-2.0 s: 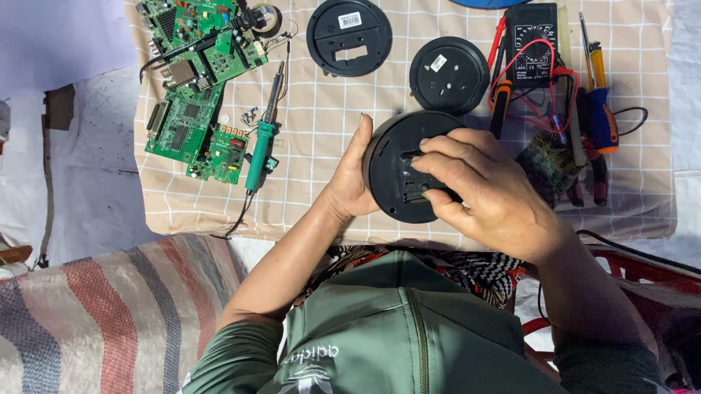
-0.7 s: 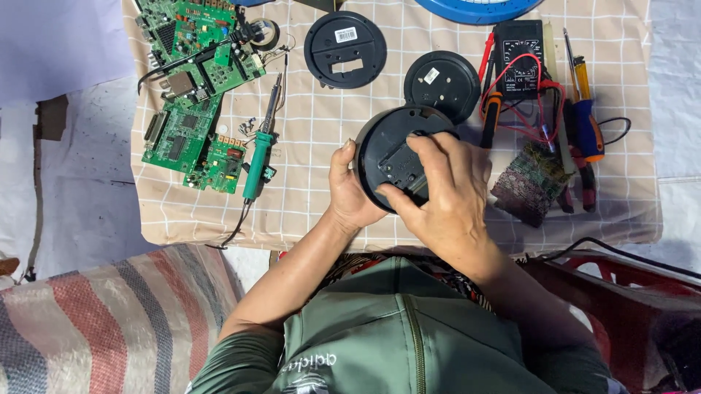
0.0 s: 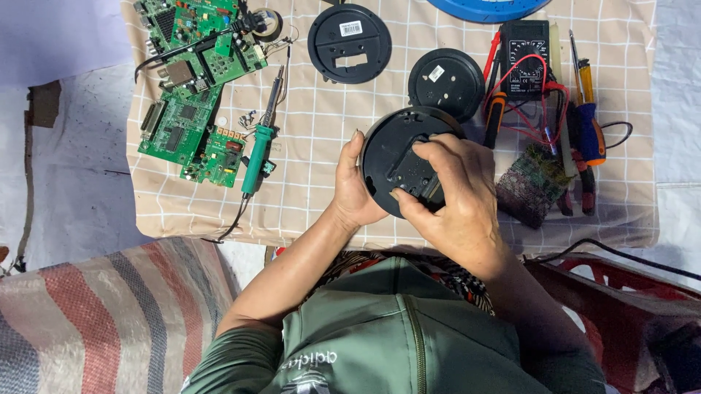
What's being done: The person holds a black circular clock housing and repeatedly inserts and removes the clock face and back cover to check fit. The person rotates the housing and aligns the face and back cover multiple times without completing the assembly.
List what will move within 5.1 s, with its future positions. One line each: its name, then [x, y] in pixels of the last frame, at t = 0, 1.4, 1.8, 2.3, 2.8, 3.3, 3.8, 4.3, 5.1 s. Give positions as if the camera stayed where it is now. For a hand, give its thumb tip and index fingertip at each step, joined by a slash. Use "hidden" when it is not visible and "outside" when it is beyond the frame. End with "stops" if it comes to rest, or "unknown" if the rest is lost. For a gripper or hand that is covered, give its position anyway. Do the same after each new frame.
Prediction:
left hand: [360, 133]/[413, 136] [354, 139]/[406, 141] [351, 139]/[399, 136] [346, 138]/[397, 133] [347, 137]/[399, 136] [347, 134]/[402, 136] [353, 133]/[403, 138] [350, 131]/[401, 142] [348, 142]/[398, 139]
right hand: [401, 188]/[420, 148] [399, 187]/[406, 167] [395, 182]/[412, 162] [387, 177]/[417, 156] [383, 176]/[406, 150] [384, 178]/[401, 155] [393, 185]/[402, 158] [406, 194]/[391, 178] [388, 178]/[411, 146]

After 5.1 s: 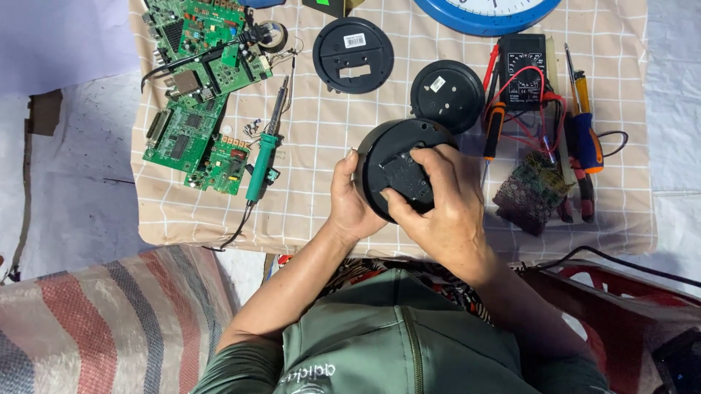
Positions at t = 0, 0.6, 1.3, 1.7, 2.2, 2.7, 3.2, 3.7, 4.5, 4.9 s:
black circular clock housing: [407, 170] [406, 175] [403, 176] [403, 169] [406, 173] [401, 170] [397, 153] [398, 170] [403, 172] [406, 176]
clock face with black movement backing: [413, 172] [408, 177] [407, 180] [406, 173] [409, 176] [404, 172] [394, 155] [395, 172] [402, 174] [404, 178]
left hand: [354, 151]/[402, 148] [354, 148]/[404, 150] [352, 152]/[401, 151] [348, 145]/[402, 151] [356, 144]/[406, 144] [347, 146]/[397, 139] [340, 138]/[384, 128] [357, 158]/[371, 124] [375, 170]/[366, 133] [342, 151]/[375, 137]
right hand: [394, 187]/[417, 155] [396, 198]/[402, 166] [396, 195]/[400, 163] [396, 193]/[402, 161] [399, 191]/[403, 161] [391, 189]/[395, 155] [427, 166]/[434, 136] [422, 181]/[438, 136] [428, 186]/[439, 139] [429, 189]/[438, 138]

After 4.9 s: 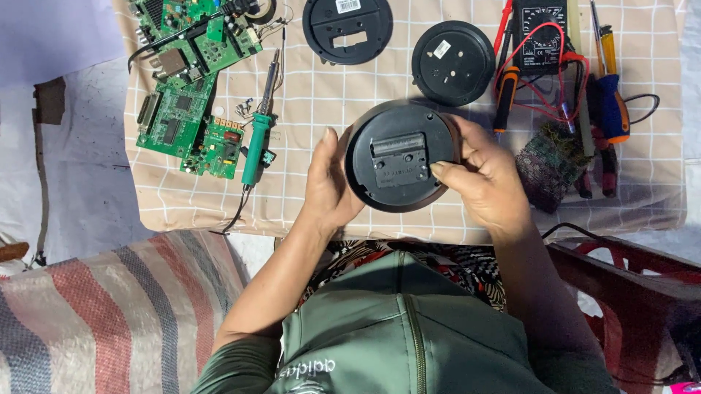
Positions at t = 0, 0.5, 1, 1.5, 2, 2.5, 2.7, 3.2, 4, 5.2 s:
left hand: [333, 130]/[369, 113] [339, 132]/[398, 130] [347, 134]/[399, 121] [341, 134]/[396, 124] [340, 134]/[397, 122] [339, 139]/[393, 132] [340, 138]/[395, 131] [345, 132]/[402, 126] [340, 125]/[393, 117] [346, 124]/[399, 123]
right hand: [429, 168]/[438, 111] [434, 157]/[441, 119] [386, 184]/[412, 129] [396, 180]/[421, 134] [395, 182]/[415, 140] [393, 187]/[410, 140] [392, 187]/[411, 138] [392, 179]/[395, 138] [384, 174]/[386, 129] [415, 195]/[412, 135]

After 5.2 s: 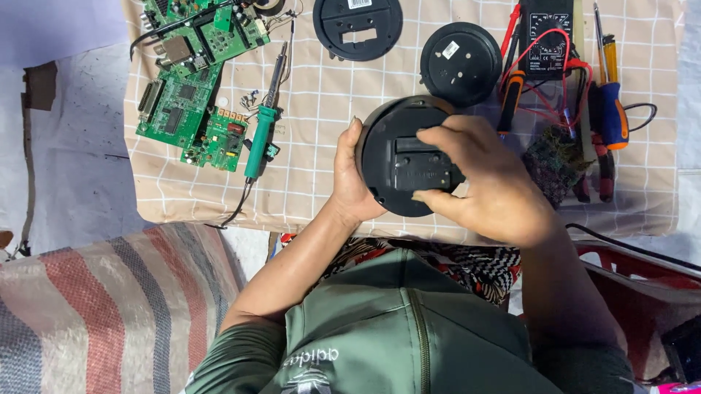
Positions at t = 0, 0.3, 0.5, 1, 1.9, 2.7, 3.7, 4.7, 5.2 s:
black circular clock housing: [411, 153] [410, 147] [414, 144] [415, 147] [418, 146] [404, 131] [400, 86] stops
clock face with black movement backing: [415, 160] [471, 130] [489, 134] [484, 137] [423, 150] [402, 132] [399, 87] stops
left hand: [357, 121]/[411, 122] [353, 119]/[418, 108] [356, 119]/[423, 103] [358, 118]/[421, 107] [361, 122]/[413, 117] [345, 104]/[407, 107] [346, 56]/[391, 59] stops
right hand: [424, 194]/[425, 135] [483, 172]/[502, 109] [503, 177]/[524, 114] [515, 154]/[515, 114] [412, 176]/[438, 141] [382, 169]/[425, 149] [384, 116]/[420, 104] [399, 120]/[409, 74] [416, 117]/[397, 76]

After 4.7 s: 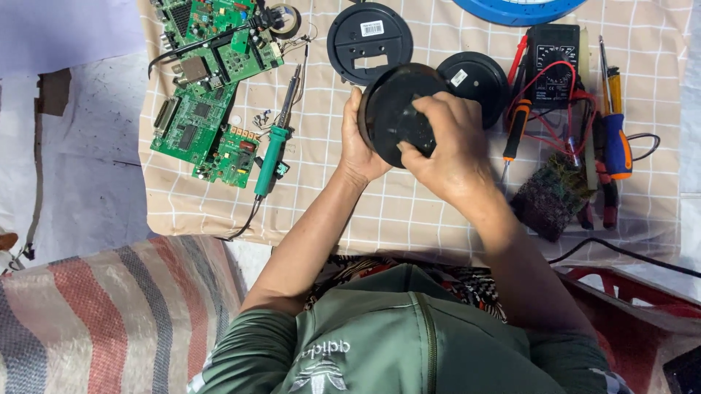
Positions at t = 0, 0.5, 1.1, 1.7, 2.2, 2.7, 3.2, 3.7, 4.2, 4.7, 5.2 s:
clock face with black movement backing: [410, 116] [408, 113] [408, 115] [409, 115] [410, 114] [411, 115] [412, 116] [414, 116] [420, 110] [430, 129] [436, 135]
right hand: [405, 147]/[417, 105] [422, 145]/[405, 106] [398, 130]/[427, 103] [403, 126]/[430, 103] [406, 126]/[431, 97] [410, 129]/[432, 102] [404, 130]/[424, 104] [402, 141]/[432, 101] [409, 125]/[439, 88] [432, 144]/[453, 106] [441, 147]/[462, 109]

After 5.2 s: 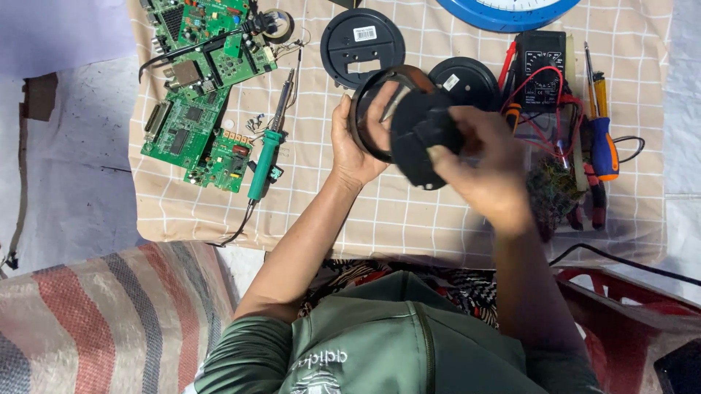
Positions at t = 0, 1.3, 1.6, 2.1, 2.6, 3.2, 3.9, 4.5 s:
black circular clock housing: [396, 114] [396, 120] [402, 162] [409, 180] [372, 155] [402, 165] [420, 162] [418, 160]
clock face with black movement backing: [428, 139] [470, 85] [472, 97] [488, 114] [440, 179] stops
left hand: [346, 97]/[394, 82] [329, 99]/[392, 87] [376, 111]/[435, 104] [358, 125]/[418, 126] [305, 104]/[379, 70] [348, 109]/[415, 85] [344, 134]/[426, 124] [353, 129]/[417, 122]
right hand: [434, 150]/[454, 113] [491, 91]/[482, 103] [461, 140]/[457, 129] [500, 122]/[496, 123] [441, 184]/[455, 160] [430, 173]/[437, 138] [453, 169]/[461, 152] [418, 205]/[455, 176]

